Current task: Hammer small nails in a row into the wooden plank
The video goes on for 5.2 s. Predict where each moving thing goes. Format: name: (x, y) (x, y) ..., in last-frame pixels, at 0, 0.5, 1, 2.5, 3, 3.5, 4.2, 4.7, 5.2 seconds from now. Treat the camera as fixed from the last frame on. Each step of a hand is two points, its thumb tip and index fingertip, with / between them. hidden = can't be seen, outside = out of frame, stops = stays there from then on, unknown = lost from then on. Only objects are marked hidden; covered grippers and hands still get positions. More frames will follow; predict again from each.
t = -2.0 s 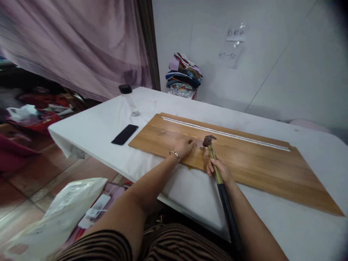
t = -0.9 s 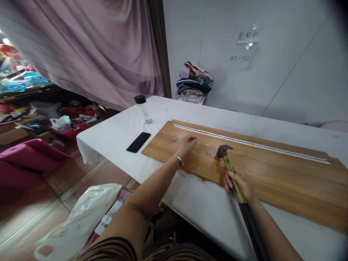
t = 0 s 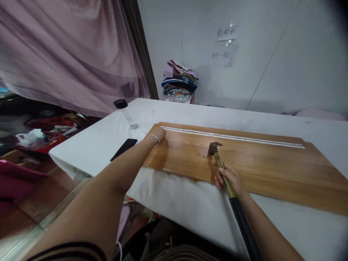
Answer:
claw hammer with yellow and black handle: (233, 197) (233, 196) (236, 196) (242, 196) (243, 191) (241, 190) (241, 195) stops
small metal nail: hidden hidden (192, 140) (196, 151) (214, 157) (218, 158) (219, 159) (213, 163) (213, 163)
left hand: (163, 142)/(163, 141) (163, 141)/(164, 139) (189, 141)/(190, 140) (194, 149)/(195, 149) (209, 151)/(209, 154) (212, 151)/(213, 154) (212, 156)/(215, 152) (196, 147)/(193, 144) (196, 146)/(193, 143)
right hand: (218, 167)/(213, 165) (218, 168)/(213, 165) (221, 167)/(215, 165) (225, 167)/(217, 163) (231, 163)/(223, 160) (228, 163)/(221, 160) (227, 167)/(220, 163) (222, 170)/(216, 166) (224, 168)/(217, 163)

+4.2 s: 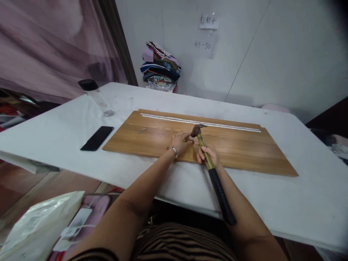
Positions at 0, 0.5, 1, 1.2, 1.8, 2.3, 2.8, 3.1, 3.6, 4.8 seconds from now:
left hand: (190, 141)/(193, 137) (176, 133)/(174, 131) stops

